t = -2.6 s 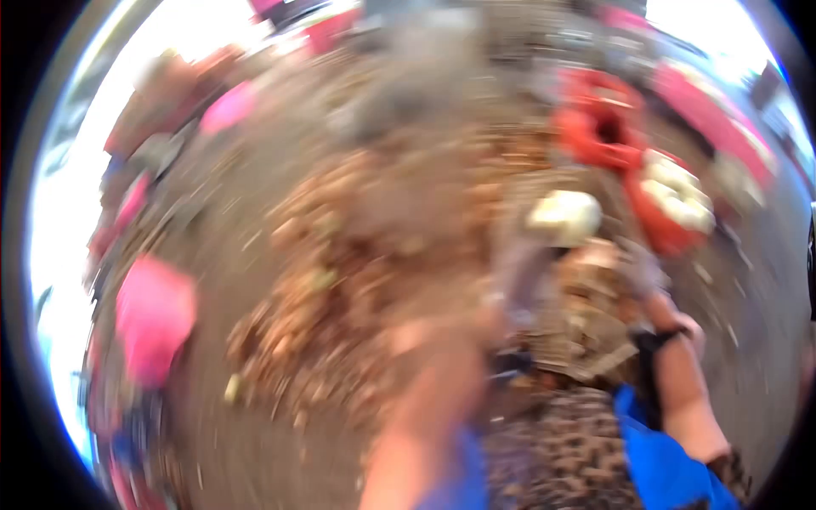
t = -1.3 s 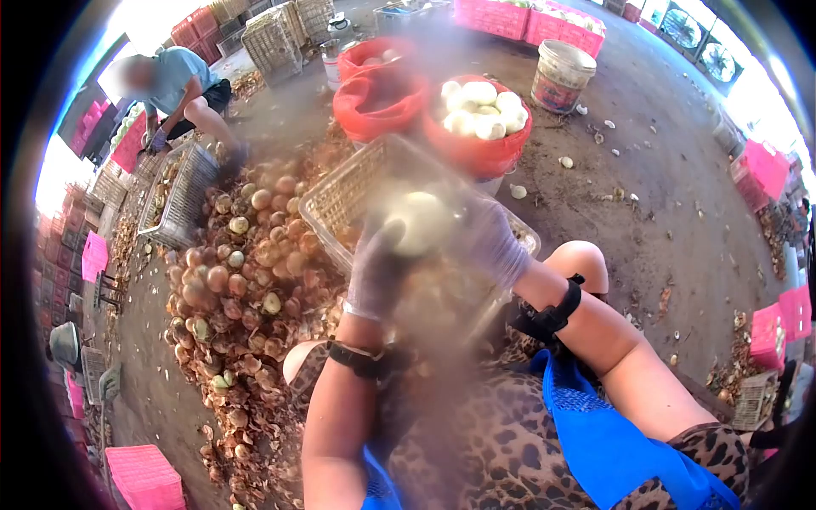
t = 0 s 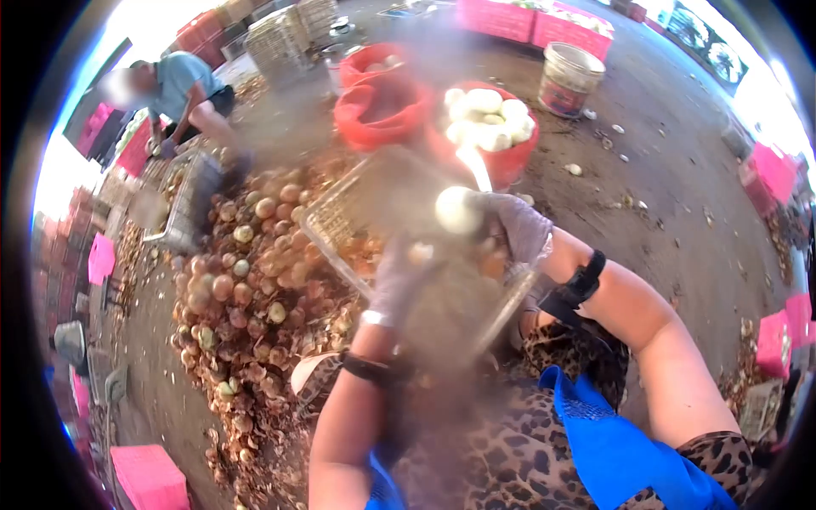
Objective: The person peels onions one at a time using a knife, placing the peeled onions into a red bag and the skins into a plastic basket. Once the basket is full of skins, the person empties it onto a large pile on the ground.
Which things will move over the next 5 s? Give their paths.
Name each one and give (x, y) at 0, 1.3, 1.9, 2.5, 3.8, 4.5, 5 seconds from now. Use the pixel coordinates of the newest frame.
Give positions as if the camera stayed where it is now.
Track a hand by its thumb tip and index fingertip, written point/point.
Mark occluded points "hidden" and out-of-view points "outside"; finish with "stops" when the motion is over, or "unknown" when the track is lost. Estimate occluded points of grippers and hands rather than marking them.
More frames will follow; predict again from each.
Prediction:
curved peeling knife: (477, 172) hidden hidden hidden hidden hidden (408, 273)
plastic basket of onion skins: (418, 255) (383, 303) (414, 295) (415, 334) (385, 342) (382, 353) (306, 366)
left hand: (439, 260)/(427, 234) outside outside (432, 508)/(425, 507) outside outside outside
right hand: (466, 203)/(458, 211) (408, 320)/(411, 315) (429, 364)/(432, 362) (473, 299)/(478, 292) (467, 275)/(463, 273) (451, 284)/(448, 286) (407, 294)/(401, 299)

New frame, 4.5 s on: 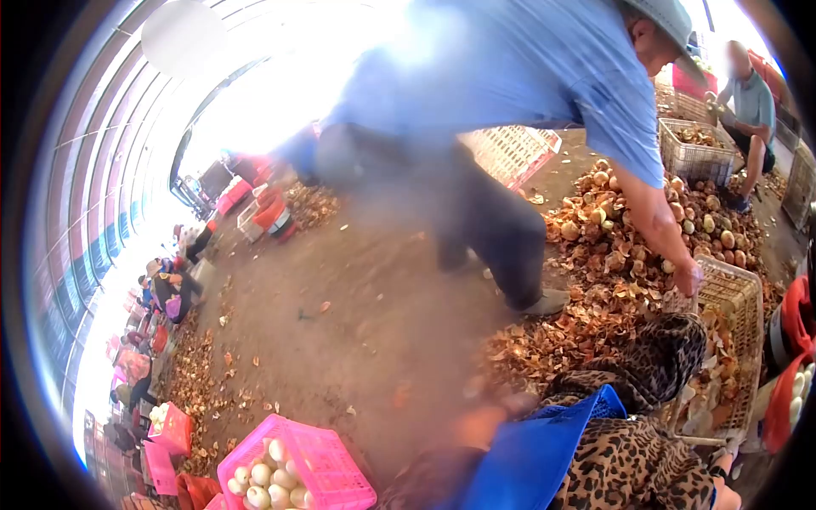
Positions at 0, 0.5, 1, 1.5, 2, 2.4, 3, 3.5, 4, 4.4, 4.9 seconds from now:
curved peeling knife: hidden (755, 359) (807, 310) hidden hidden (793, 360) (801, 359) hidden hidden (794, 365) (787, 303)
plastic basket of onion skins: (714, 351) (697, 294) (690, 77) stops
empty white plastic basket: (510, 153) (510, 153) (510, 153) (510, 153) (658, 276) (670, 286) (685, 291) (749, 280) (722, 343) stops
left hand: (514, 418)/(511, 412) (516, 398)/(513, 393) (540, 356)/(539, 351) (636, 211)/(607, 196) (617, 288)/(610, 285) (642, 255)/(635, 241) (694, 224)/(692, 214) (752, 226)/(748, 213) (728, 248)/(722, 245) (609, 259)/(606, 254) (606, 353)/(599, 354)
right hand: (733, 400)/(729, 400) (744, 362)/(741, 359) (794, 316)/(789, 311) unknown

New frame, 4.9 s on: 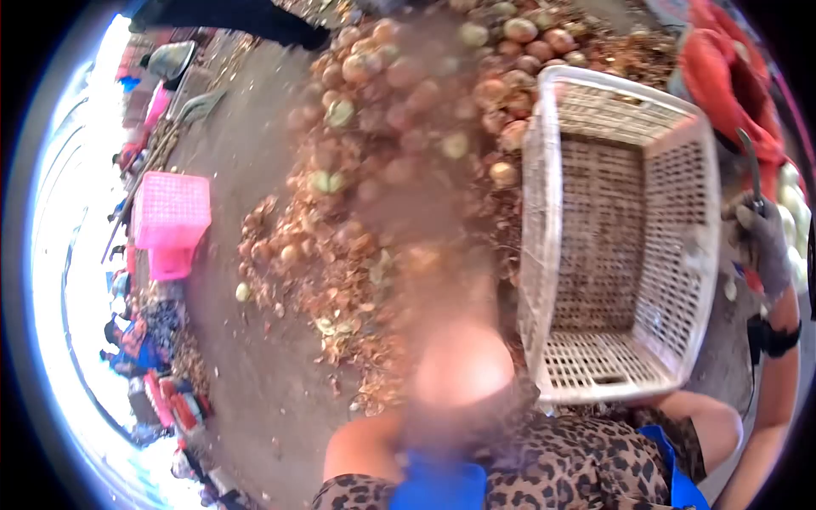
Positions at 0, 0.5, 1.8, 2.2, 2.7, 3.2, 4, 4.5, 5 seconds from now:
curved peeling knife: (752, 176) (739, 145) (772, 433) hidden (807, 242) (783, 252) (713, 263) (708, 259) (689, 263)
large onion: hidden hidden (324, 239) (361, 254) (786, 215) (779, 223) (724, 192) (708, 222) (697, 245)
left hand: (447, 390)/(444, 380) (428, 368)/(425, 361) (302, 215)/(322, 218) (229, 16)/(588, 49) (788, 234)/(773, 223) (792, 251)/(770, 158) (742, 237)/(718, 149) (724, 214)/(707, 202) (713, 205)/(704, 217)
right hand: (742, 207)/(735, 214) (739, 178)/(734, 179) (737, 465)/(734, 460) unknown

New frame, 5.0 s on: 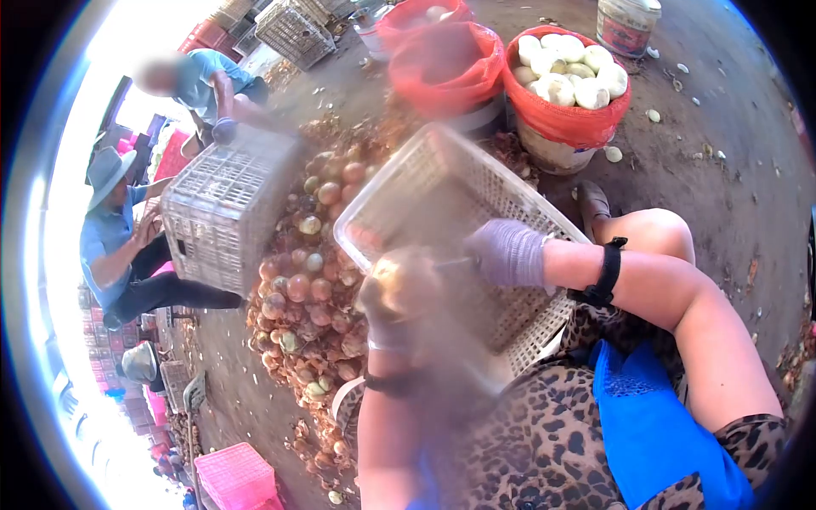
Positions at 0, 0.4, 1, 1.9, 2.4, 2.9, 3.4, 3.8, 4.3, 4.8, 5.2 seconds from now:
curved peeling knife: (449, 263) (446, 252) (482, 142) (440, 245) (446, 259) (455, 214) hidden hidden hidden hidden (455, 174)
large onion: (403, 278) (407, 265) (437, 256) (429, 237) (431, 254) (385, 247) (395, 219) (385, 237) (385, 238) (421, 236) (397, 247)
left hand: (364, 278)/(412, 248) (378, 271)/(421, 243) (435, 268)/(434, 234) (438, 251)/(438, 228) (422, 252)/(428, 236) (382, 266)/(396, 232) (400, 236)/(391, 202) (369, 266)/(394, 214) (398, 261)/(398, 213) (419, 243)/(413, 216) (374, 263)/(409, 223)
right hand: (482, 269)/(483, 264) (461, 267)/(461, 262) (465, 211)/(465, 213) (466, 254)/(448, 211) (470, 247)/(449, 218) (464, 240)/(450, 212) (439, 235)/(422, 201) (448, 220)/(424, 208) (445, 206)/(425, 198) (433, 227)/(431, 208) (456, 213)/(447, 188)

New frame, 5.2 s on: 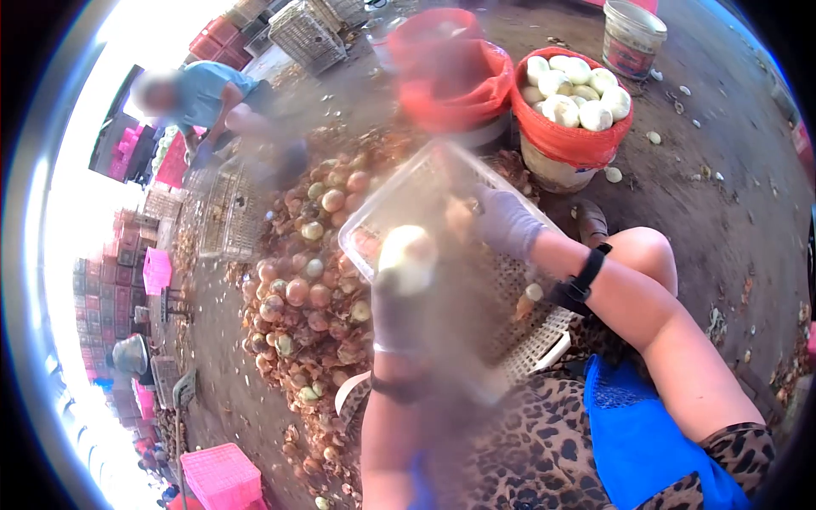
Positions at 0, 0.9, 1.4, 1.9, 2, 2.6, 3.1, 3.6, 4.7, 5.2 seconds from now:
curved peeling knife: (464, 189) (463, 238) (462, 229) (512, 137) (470, 167) (460, 176) (457, 240) (454, 235) (436, 214) (466, 177)
large onion: (408, 255) (409, 259) (421, 259) (428, 255) (419, 258) (429, 260) (416, 252) (416, 250) (416, 234) (409, 253)
left hand: (387, 269)/(419, 233) (410, 275)/(400, 231) (413, 292)/(417, 224) (423, 272)/(432, 231) (416, 275)/(416, 229) (456, 284)/(391, 222) (425, 258)/(422, 232) (429, 257)/(415, 233) (434, 247)/(419, 226) (396, 281)/(423, 242)
right hand: (463, 226)/(455, 202) (458, 264)/(431, 227) (458, 241)/(446, 229) (472, 205)/(470, 189) (470, 205)/(467, 179) (469, 228)/(450, 221) (447, 257)/(437, 217) (453, 239)/(437, 220) (448, 238)/(425, 213) (474, 205)/(465, 167)

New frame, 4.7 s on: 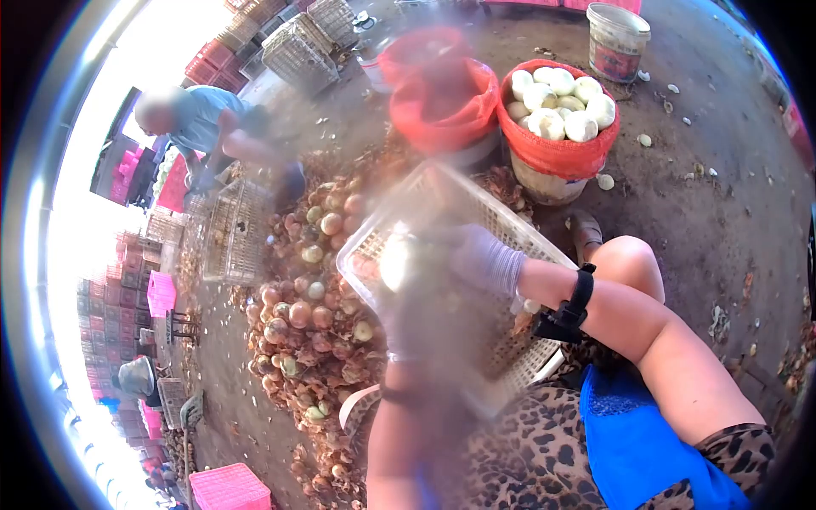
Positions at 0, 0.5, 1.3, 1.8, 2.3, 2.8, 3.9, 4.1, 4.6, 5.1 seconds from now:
curved peeling knife: (423, 238) (448, 203) (436, 253) (431, 273) (425, 280) hidden (425, 210) (420, 223) (425, 295) (433, 295)
large onion: (404, 259) (397, 278) hidden hidden hidden hidden hidden hidden hidden hidden
small yellowish onion: hidden hidden hidden hidden (365, 350) (347, 315) (373, 282) (354, 291) (372, 291) (377, 302)
left hand: (420, 272)/(408, 251) (385, 306)/(411, 267) (320, 259)/(326, 243) (352, 357)/(351, 357) (368, 345)/(360, 342) (314, 298)/(325, 298) (385, 297)/(390, 275) (372, 307)/(383, 266) (403, 294)/(358, 264) (406, 310)/(367, 272)
right hand: (436, 261)/(413, 238) (457, 230)/(447, 193) (473, 236)/(473, 228) (444, 283)/(441, 271) (438, 285)/(432, 277) (378, 313)/(372, 307) (430, 244)/(420, 250) (415, 251)/(418, 254) (443, 313)/(450, 300) (465, 302)/(461, 298)

